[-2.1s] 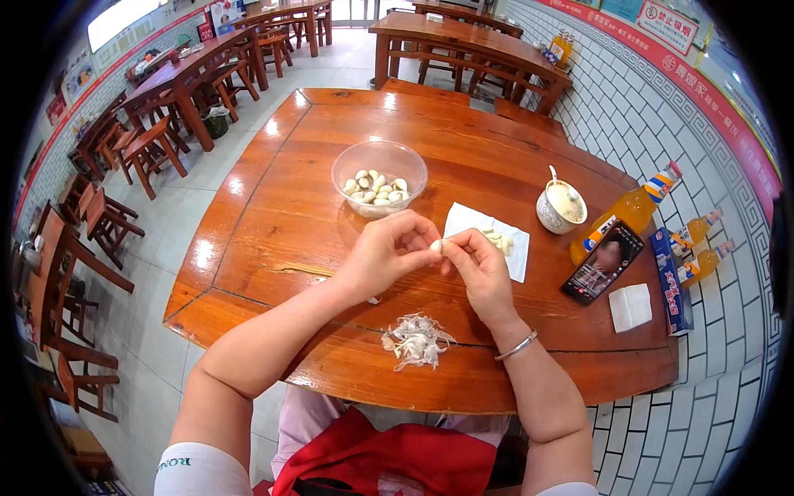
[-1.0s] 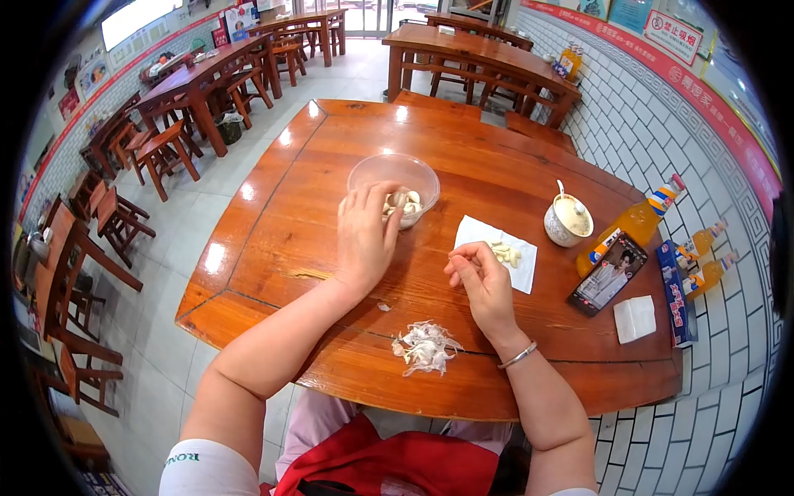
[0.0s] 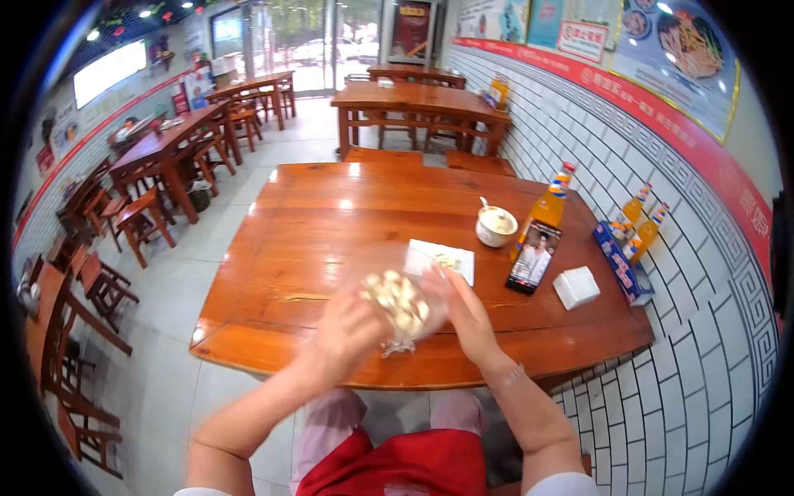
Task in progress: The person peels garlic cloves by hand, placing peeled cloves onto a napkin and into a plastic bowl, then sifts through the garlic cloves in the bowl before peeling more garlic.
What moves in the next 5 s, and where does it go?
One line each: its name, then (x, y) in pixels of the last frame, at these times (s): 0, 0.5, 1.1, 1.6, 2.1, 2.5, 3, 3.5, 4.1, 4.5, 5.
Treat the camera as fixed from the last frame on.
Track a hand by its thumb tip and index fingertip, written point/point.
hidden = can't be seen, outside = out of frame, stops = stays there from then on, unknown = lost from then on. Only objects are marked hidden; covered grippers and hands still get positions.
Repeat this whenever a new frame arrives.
clear plastic bowl of garlic: (397, 298) (417, 468) (396, 469) (403, 467) (394, 459) (396, 458) (392, 456) stops
left hand: (374, 340)/(385, 331) (376, 480)/(383, 463) (359, 474)/(355, 458) (394, 473)/(398, 466) (389, 454)/(396, 440) (386, 451)/(391, 440) (387, 455)/(393, 444) (390, 449)/(392, 444) (389, 455)/(395, 447) (389, 445)/(390, 438) (387, 468)/(391, 461)
right hand: (448, 289)/(436, 268) (429, 482)/(422, 442) (408, 487)/(418, 450) (413, 485)/(430, 450) (406, 477)/(421, 441) (411, 472)/(417, 445) (407, 471)/(416, 442) (408, 466)/(416, 438) stops

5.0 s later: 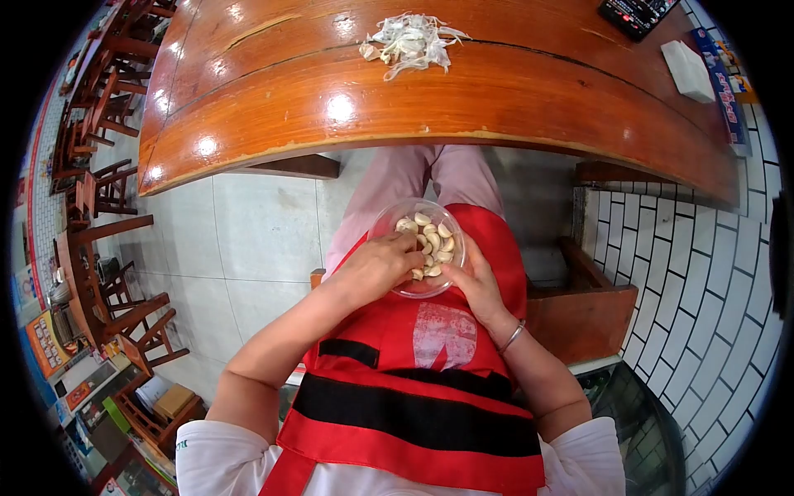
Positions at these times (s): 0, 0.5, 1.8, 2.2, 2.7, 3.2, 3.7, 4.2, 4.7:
left hand: (414, 275)/(419, 262) (423, 279)/(433, 268) (429, 269)/(432, 264) (426, 254)/(425, 257) (430, 252)/(431, 255) (429, 256)/(431, 258) (402, 244)/(406, 237) (400, 270)/(409, 262) (406, 256)/(407, 248)
right hand: (443, 266)/(450, 226) (445, 263)/(453, 223) (445, 266)/(454, 222) (441, 267)/(446, 229) (444, 265)/(439, 243) (445, 262)/(445, 253) (455, 258)/(457, 255) stops

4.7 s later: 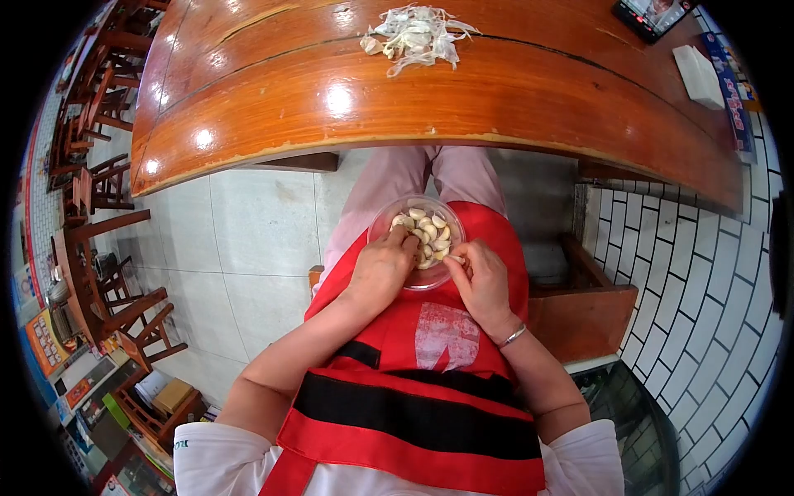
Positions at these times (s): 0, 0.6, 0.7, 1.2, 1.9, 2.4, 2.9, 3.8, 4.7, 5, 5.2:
left hand: (408, 256)/(409, 247) (416, 245)/(424, 244) (414, 243)/(422, 242) (408, 238)/(411, 240) (411, 250)/(416, 238) (421, 243)/(427, 230) (399, 260)/(401, 241) (387, 255)/(397, 241) (400, 262)/(406, 256) (413, 263)/(419, 254) (412, 265)/(416, 254)
right hand: (448, 258)/(460, 257) (448, 267)/(460, 265) (449, 267)/(460, 264) (450, 267)/(462, 264) (447, 271)/(460, 267) (455, 266)/(463, 264) (452, 270)/(462, 266) stops

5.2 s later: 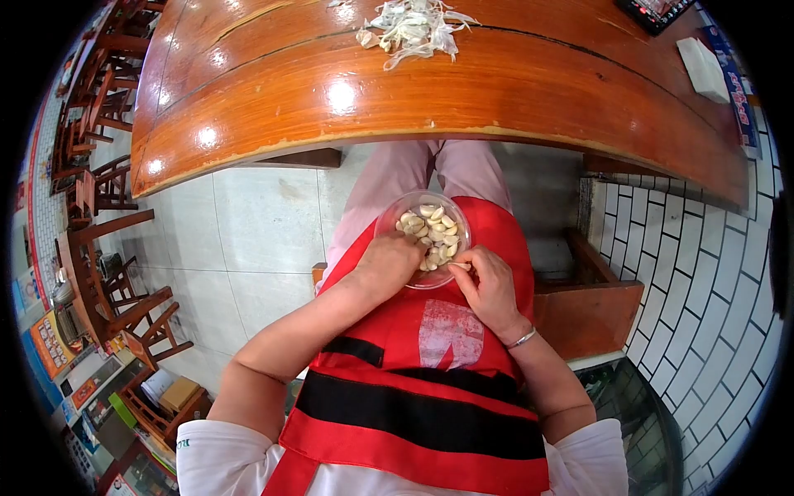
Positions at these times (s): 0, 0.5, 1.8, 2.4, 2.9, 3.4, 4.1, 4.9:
left hand: (415, 261)/(420, 250) (419, 254)/(433, 256) (425, 254)/(418, 245) (426, 256)/(428, 248) (426, 251)/(430, 238) (427, 255)/(427, 246) (424, 258)/(427, 250) (408, 228)/(414, 215)

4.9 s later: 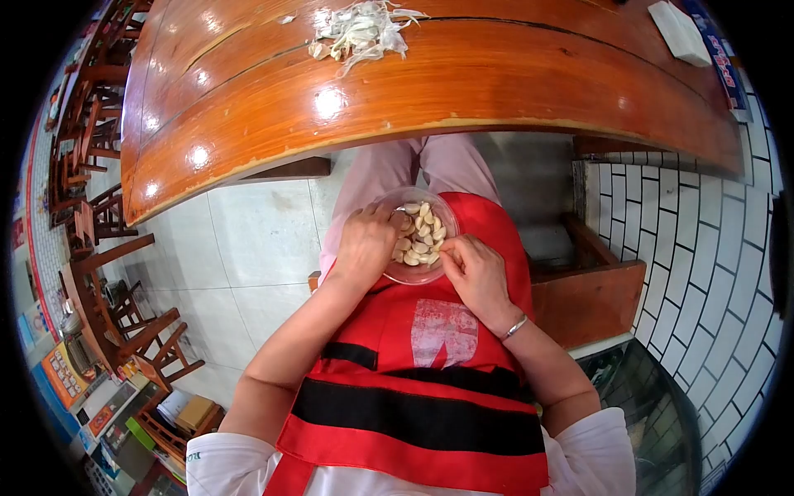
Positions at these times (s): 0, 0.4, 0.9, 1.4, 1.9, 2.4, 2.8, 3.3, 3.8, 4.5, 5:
clear plastic bowl of garlic: (413, 236) (413, 236) (413, 236) (413, 236) (413, 236) (413, 236) (412, 239) (403, 254) (250, 70) (196, 17) (184, 11)
left hand: (392, 229)/(396, 216) (393, 230)/(394, 223) (385, 253)/(386, 249) (405, 233)/(407, 225) (409, 235)/(406, 230) (409, 231)/(418, 236) (365, 217)/(360, 213) (351, 254)/(353, 267) (165, 118)/(175, 157) (148, 54)/(160, 63) (114, 83)/(132, 79)
right hand: (446, 256)/(451, 252) (446, 256)/(450, 251) (447, 257)/(451, 252) (447, 255)/(452, 251) (447, 253)/(452, 250) (450, 255)/(465, 210) (452, 249)/(452, 219) (458, 255)/(451, 216) (487, 100)/(475, 43) (356, 67)/outside (296, 54)/outside

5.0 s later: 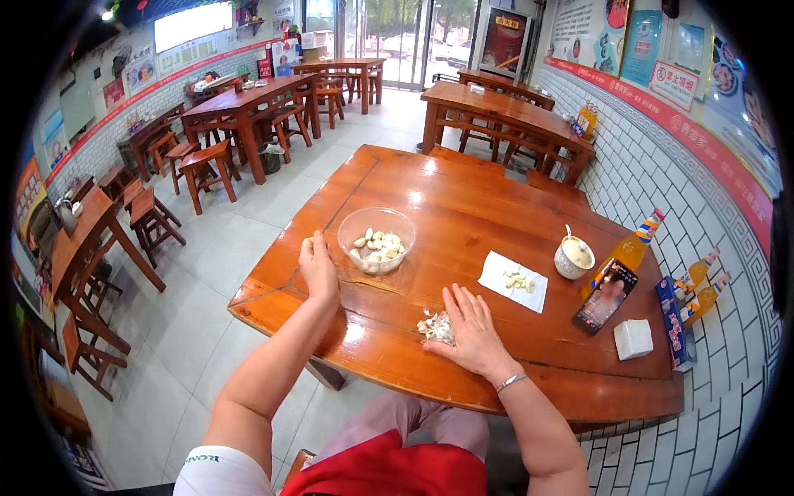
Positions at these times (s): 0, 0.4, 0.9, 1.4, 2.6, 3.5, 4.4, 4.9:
left hand: (316, 232)/(326, 245) (466, 263)/(470, 269) (456, 264)/(467, 264) (459, 256)/(479, 273) (479, 283)/(477, 282) (481, 282)/(478, 284) (475, 277)/(472, 281) (479, 275)/(476, 279)
right hand: (428, 340)/(453, 290) (493, 272)/(477, 266) (471, 280)/(478, 259) (463, 295)/(468, 284) (493, 273)/(494, 274) (488, 278)/(489, 276) (487, 277)/(481, 265) (487, 274)/(479, 268)

